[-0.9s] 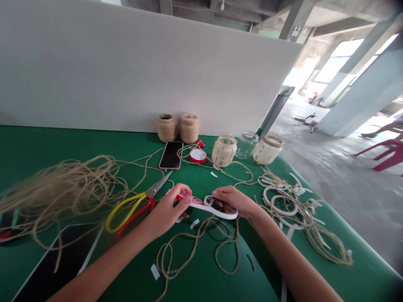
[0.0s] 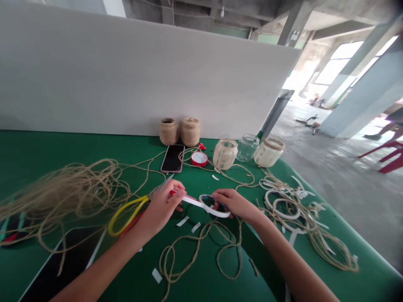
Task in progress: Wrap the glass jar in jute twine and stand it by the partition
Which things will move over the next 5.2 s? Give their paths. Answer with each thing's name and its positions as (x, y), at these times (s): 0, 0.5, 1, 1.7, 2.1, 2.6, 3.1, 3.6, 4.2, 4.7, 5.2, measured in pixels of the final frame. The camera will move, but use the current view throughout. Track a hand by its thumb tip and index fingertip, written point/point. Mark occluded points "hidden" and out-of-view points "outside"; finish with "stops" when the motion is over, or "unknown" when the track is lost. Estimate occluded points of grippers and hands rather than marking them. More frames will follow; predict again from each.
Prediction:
red and white jar lid: (179, 196) (168, 188) (165, 189) (164, 187) (171, 192) (180, 197) (184, 202) (184, 201) (187, 197) (184, 198) (181, 198)
roll of white double-sided tape: (213, 204) (196, 207) (196, 211) (210, 209) (208, 208) (206, 207) (202, 205) (202, 205) (206, 199) (204, 200) (208, 204)
left hand: (184, 188)/(185, 192) (177, 184)/(173, 192) (171, 181)/(169, 194) (173, 182)/(173, 189) (171, 184)/(173, 189) (172, 186)/(174, 192) (171, 190)/(177, 196) (173, 188)/(183, 195) (182, 193)/(191, 188) (183, 195)/(183, 186) (176, 194)/(177, 182)
right hand: (212, 194)/(211, 204) (191, 214)/(193, 221) (197, 203)/(202, 226) (204, 201)/(209, 220) (202, 202)/(206, 220) (200, 202)/(204, 220) (198, 205)/(202, 222) (197, 207)/(201, 219) (201, 201)/(209, 211) (200, 204)/(204, 214) (201, 203)/(199, 210)

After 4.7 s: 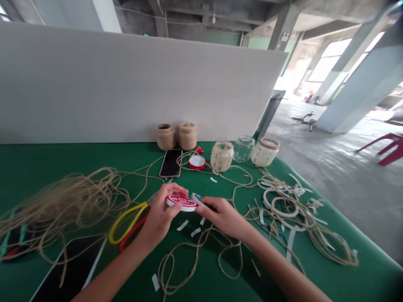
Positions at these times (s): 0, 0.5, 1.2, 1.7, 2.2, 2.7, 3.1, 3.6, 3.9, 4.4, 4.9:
red and white jar lid: (182, 202) (179, 202) (181, 207) (185, 200) (182, 200) (176, 196) (176, 197) (176, 196) (177, 197) (181, 200) (182, 201)
roll of white double-sided tape: (202, 203) (206, 207) (195, 216) (199, 216) (200, 213) (199, 208) (199, 203) (199, 201) (198, 200) (199, 201) (202, 199)
left hand: (182, 200)/(181, 191) (174, 199)/(175, 187) (173, 203)/(178, 190) (174, 195)/(183, 188) (190, 212)/(174, 182) (185, 209)/(168, 181) (184, 207)/(169, 181) (183, 202)/(174, 181) (182, 202)/(174, 186) (183, 204)/(178, 188) (178, 198)/(183, 187)

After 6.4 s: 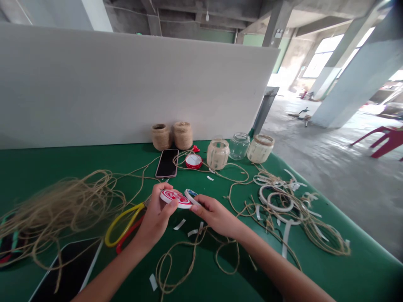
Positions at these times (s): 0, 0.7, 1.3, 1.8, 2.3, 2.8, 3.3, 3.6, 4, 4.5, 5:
red and white jar lid: (176, 198) (178, 203) (183, 198) (182, 198) (177, 197) (174, 195) (177, 199) (178, 202) (178, 200) (174, 195) (170, 190)
left hand: (176, 198)/(171, 189) (172, 199)/(176, 192) (174, 195)/(182, 189) (182, 203)/(180, 186) (173, 196)/(175, 181) (170, 195)/(173, 180) (171, 198)/(175, 184) (168, 196)/(180, 188) (168, 195)/(174, 186) (182, 203)/(171, 178) (177, 192)/(168, 178)

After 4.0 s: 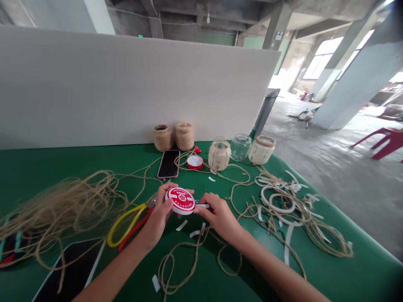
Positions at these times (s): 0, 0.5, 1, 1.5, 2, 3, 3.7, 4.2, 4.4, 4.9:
red and white jar lid: (181, 200) (177, 196) (172, 191) (175, 194) (167, 189) (173, 190) (172, 189) (177, 192) (178, 194) (181, 196)
roll of white double-sided tape: (201, 205) (200, 203) (199, 193) (202, 201) (199, 201) (204, 197) stops
left hand: (171, 195)/(177, 187) (185, 204)/(173, 179) (180, 193)/(170, 179) (179, 193)/(176, 182) (176, 190)/(164, 178) (176, 192)/(171, 178) (175, 189)/(168, 176) (175, 190)/(175, 180) (175, 191)/(176, 178) (175, 193)/(180, 180)
right hand: (193, 207)/(201, 211) (198, 203)/(200, 211) (199, 203)/(198, 208) (195, 211)/(196, 221) (196, 207)/(200, 224) (199, 203)/(201, 217) (199, 204)/(203, 221) (200, 203)/(204, 218) stops

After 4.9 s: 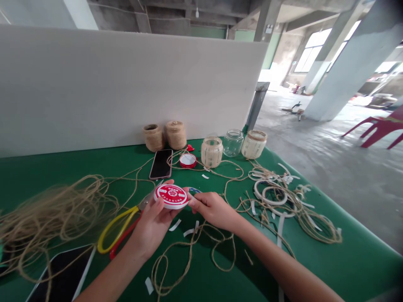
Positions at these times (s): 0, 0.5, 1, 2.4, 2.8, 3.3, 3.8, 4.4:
red and white jar lid: (171, 196) (163, 190) (160, 189) (169, 196) (172, 198) (171, 201) (169, 204) (170, 205)
left hand: (164, 194)/(170, 179) (161, 188)/(161, 181) (161, 187)/(156, 179) (161, 190)/(170, 180) (160, 192)/(173, 182) (159, 192)/(174, 181) (160, 194)/(173, 183) (175, 197)/(174, 185)
right hand: (190, 200)/(195, 214) (190, 202)/(198, 215) (191, 203)/(201, 221) (190, 202)/(196, 214) (189, 201)/(199, 209) (184, 207)/(197, 209) (182, 214)/(195, 213) (185, 211)/(197, 210)

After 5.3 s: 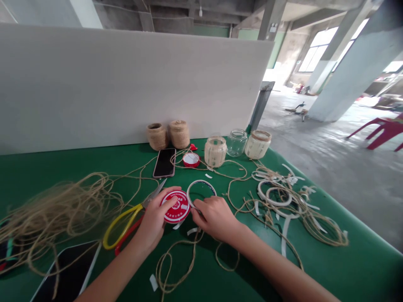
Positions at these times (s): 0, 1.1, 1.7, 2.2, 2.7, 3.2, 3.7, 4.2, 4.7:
red and white jar lid: (176, 206) (177, 211) (175, 212) (167, 204) (174, 214) (181, 216) stops
roll of white double-sided tape: (201, 195) (194, 200) (211, 178) (212, 183) (212, 185) (197, 198) stops
left hand: (180, 198)/(179, 187) (179, 199)/(179, 191) (177, 197)/(176, 190) (168, 195)/(170, 185) (180, 201)/(182, 196) (187, 204)/(190, 202) (187, 210)/(189, 213) (184, 204)/(185, 206) (185, 198)/(180, 199)
right hand: (193, 209)/(200, 214) (196, 213)/(200, 225) (210, 186)/(213, 201) (204, 197)/(203, 196) (205, 194)/(200, 194) (194, 209)/(198, 218) (194, 212)/(199, 215) (196, 212)/(199, 220) (199, 210)/(204, 219)

